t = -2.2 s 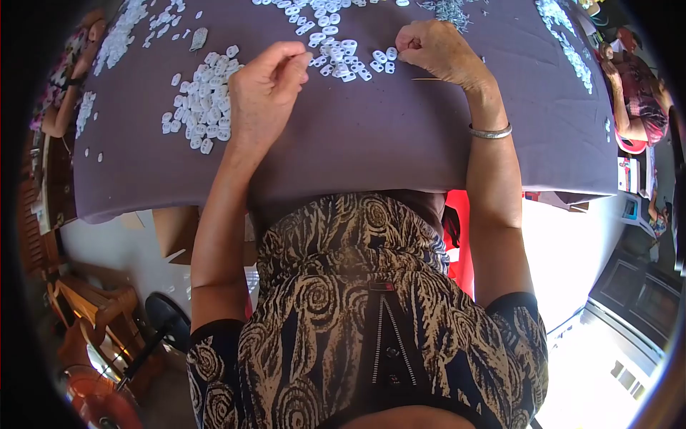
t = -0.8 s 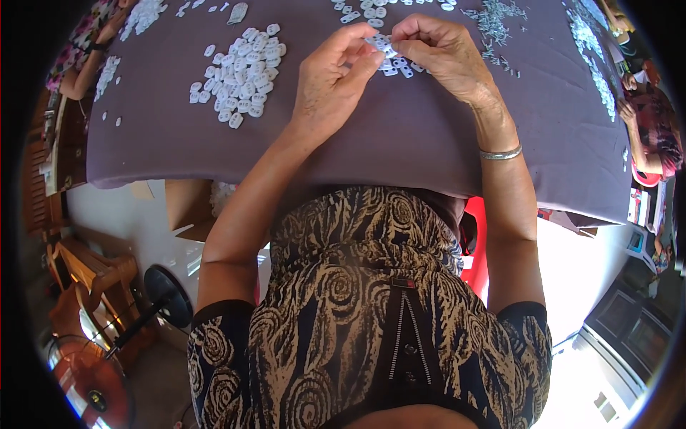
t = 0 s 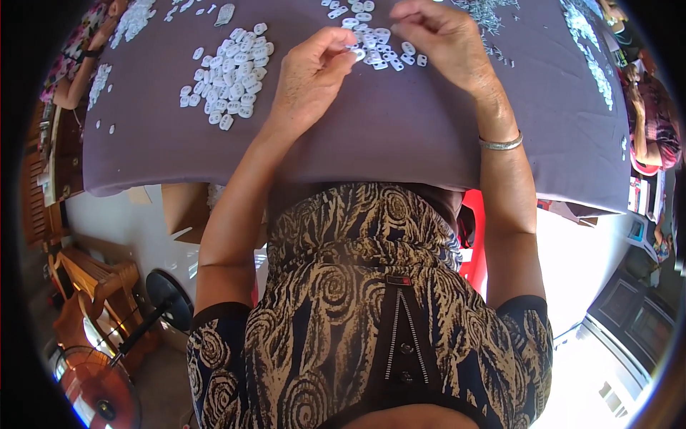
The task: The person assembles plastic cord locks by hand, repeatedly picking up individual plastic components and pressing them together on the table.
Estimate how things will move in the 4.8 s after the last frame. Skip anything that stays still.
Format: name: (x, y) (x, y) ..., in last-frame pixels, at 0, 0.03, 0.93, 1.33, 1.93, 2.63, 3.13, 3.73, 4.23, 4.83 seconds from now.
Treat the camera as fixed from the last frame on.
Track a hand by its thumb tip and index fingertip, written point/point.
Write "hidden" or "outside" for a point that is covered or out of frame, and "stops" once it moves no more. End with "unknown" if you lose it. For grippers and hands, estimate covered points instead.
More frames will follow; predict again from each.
white plastic cord lock half: (357, 54) (355, 55) (343, 76) stops
white plastic cord lock slider: (421, 60) (421, 60) (418, 60) (385, 69) (379, 61) (363, 43) (364, 46) (344, 40) (368, 52) (372, 53)
left hand: (355, 53)/(356, 39) (353, 55)/(355, 44) (348, 55)/(352, 44) (382, 67)/(378, 41) (370, 62)/(381, 49) (358, 45)/(359, 36) (362, 48)/(361, 27) (345, 41)/(350, 18) (367, 54)/(367, 25) (369, 56)/(363, 25)
right hand: (398, 33)/(394, 26) (408, 28)/(405, 22) (420, 56)/(423, 51) (377, 55)/(376, 55) (390, 27)/(385, 34) (375, 49)/(367, 47) (379, 48)/(373, 48) (441, 47)/(445, 45) (401, 39)/(400, 41) (379, 37)/(373, 37)

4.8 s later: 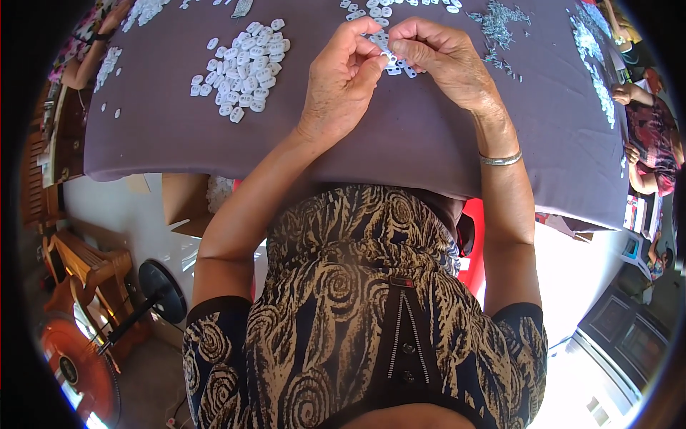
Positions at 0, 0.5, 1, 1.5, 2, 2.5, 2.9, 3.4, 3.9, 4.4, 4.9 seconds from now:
white plastic cord lock half: (357, 79) (357, 79) (357, 79) (357, 79) (357, 79) (351, 81) (402, 42) (393, 45) (392, 49) stops
white plastic cord lock slider: (388, 58) (390, 61) (384, 58) (379, 51) (366, 40) (348, 27) (370, 50) (386, 64) (387, 64) (385, 62) (386, 57)
left hand: (384, 61)/(381, 30) (385, 63)/(381, 31) (382, 60)/(368, 29) (374, 53)/(361, 22) (357, 44)/(358, 14) (341, 32)/outside (364, 49)/(360, 21) (381, 65)/(379, 33) (383, 66)/(381, 36) (382, 63)/(380, 34) (377, 58)/(374, 29)
right hand: (396, 43)/(389, 43) (392, 48)/(388, 48) (387, 47)/(385, 50) (388, 50)/(383, 50) (380, 48)/(378, 45) (357, 79)/(358, 72) (401, 39)/(394, 38) (397, 39)/(388, 36) (394, 42)/(387, 39) (389, 50)/(382, 47) (382, 68)/(380, 49)

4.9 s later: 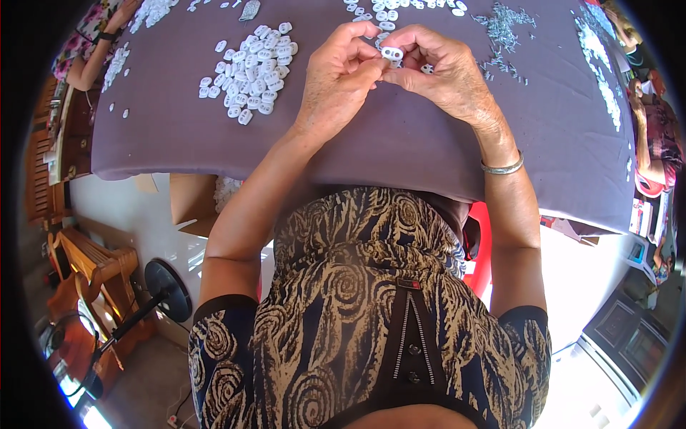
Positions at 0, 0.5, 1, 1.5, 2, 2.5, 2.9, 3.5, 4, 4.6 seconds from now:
white plastic cord lock half: (392, 53) (396, 56) (395, 67) (382, 58) (369, 49) hidden hidden hidden hidden hidden
white plastic cord lock slider: (392, 60) (395, 61) (395, 69) (382, 60) (369, 52) hidden hidden hidden hidden hidden
white plastic cord lock half: hidden hidden hidden hidden hidden (427, 59) (407, 57) (388, 87) stops
left hand: (384, 62)/(380, 33) (386, 52)/(382, 32) (389, 58)/(384, 35) (380, 66)/(386, 42) (358, 46)/(361, 29) (278, 24)/(280, 18) (368, 53)/(370, 43) (361, 56)/(360, 48) (362, 31)/(355, 65) (361, 28)/(355, 63)
right hand: (389, 72)/(386, 53) (392, 69)/(384, 46) (380, 77)/(390, 52) (375, 80)/(395, 71) (388, 62)/(409, 52) (430, 58)/(434, 54) (413, 59)/(416, 56) (436, 40)/(442, 36) (452, 50)/(455, 47) (447, 40)/(451, 43)

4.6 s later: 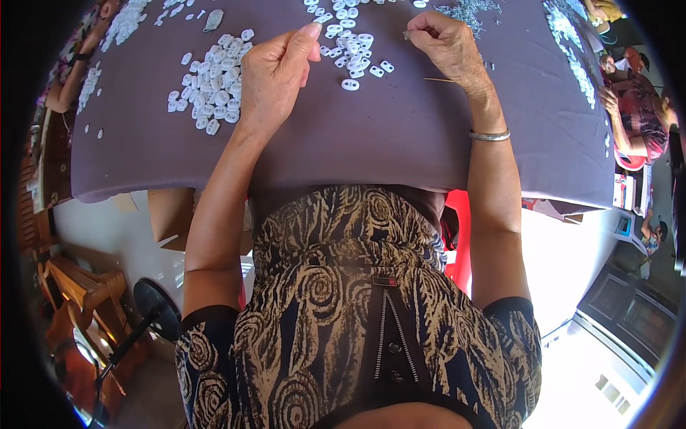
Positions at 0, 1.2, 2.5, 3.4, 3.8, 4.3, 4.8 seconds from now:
white plastic cord lock slider: (387, 66) (387, 66) (381, 64) (351, 57) (343, 55) (346, 63) (354, 65)
left hand: (318, 28)/(315, 63) (342, 55)/(334, 60) (338, 55)/(332, 55) (351, 63)/(343, 32) (340, 56)/(334, 29) (346, 63)/(340, 32) (352, 66)/(346, 33)
right hand: (409, 33)/(414, 35) (414, 37)/(414, 36) (388, 63)/(392, 57) (362, 57)/(353, 50) (407, 23)/(405, 16) (422, 49)/(423, 44) (375, 41)/(368, 36)

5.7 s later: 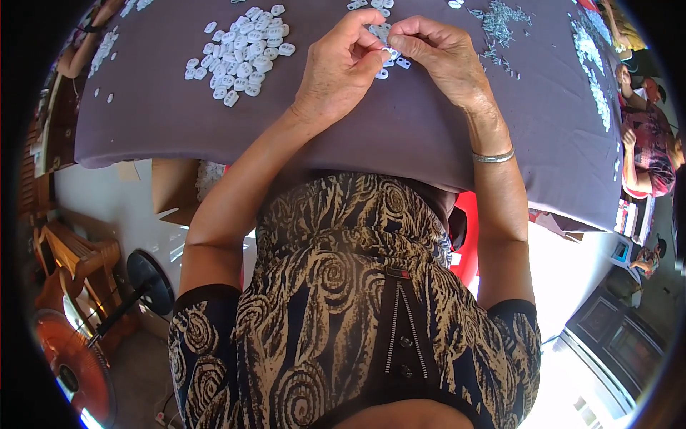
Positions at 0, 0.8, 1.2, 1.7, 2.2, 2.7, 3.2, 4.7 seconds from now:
white plastic cord lock half: (382, 73) (382, 73) (382, 73) (376, 80) (397, 40) (392, 46) stops
white plastic cord lock slider: (390, 53) (376, 43) (362, 32) (365, 34) (386, 60) (390, 64) (389, 60) (388, 57)
left hand: (380, 52)/(381, 20) (369, 49)/(365, 19) (352, 32)/(348, 3) (356, 33)/(357, 3) (382, 60)/(383, 28) (385, 64)/(386, 31) (386, 60)/(384, 28) (386, 47)/(391, 33)
right hand: (396, 38)/(391, 35) (385, 37)/(386, 40) (387, 59)/(386, 52) (380, 82)/(378, 74) (403, 34)/(395, 29) (398, 38)/(390, 36) (395, 42)/(390, 39) (384, 65)/(382, 42)

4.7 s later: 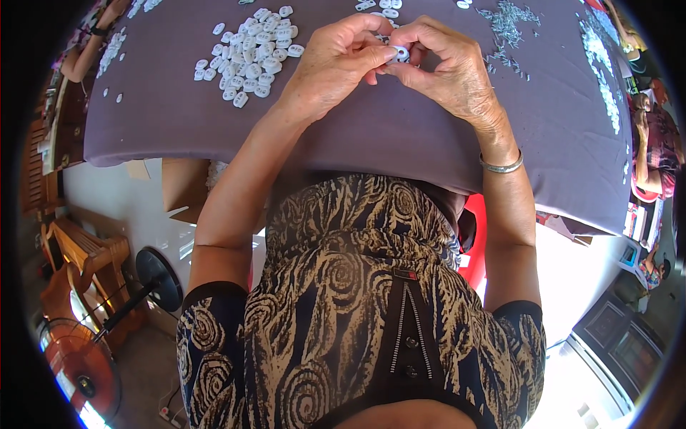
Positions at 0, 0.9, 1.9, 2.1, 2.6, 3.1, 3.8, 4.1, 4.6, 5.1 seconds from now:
white plastic cord lock half: hidden hidden hidden hidden (394, 37) (388, 48) (374, 66) hidden hidden hidden
white plastic cord lock slider: hidden hidden hidden hidden hidden (419, 71) (417, 71) (403, 53) (396, 54) (397, 56)
left hand: (395, 49)/(400, 34) (388, 59)/(403, 34) (338, 22)/(338, 12) (348, 35)/(347, 28) (353, 41)/(358, 33) (383, 52)/(386, 29) (371, 57)/(376, 49) (393, 60)/(399, 38) stops
right hand: (393, 67)/(391, 44) (379, 73)/(398, 64) (402, 45)/(406, 37) (395, 57)/(403, 47) (396, 29)/(399, 23) (398, 44)/(394, 40) (423, 71)/(424, 63) (411, 58)/(408, 53) (406, 53)/(402, 50) (409, 46)/(406, 47)

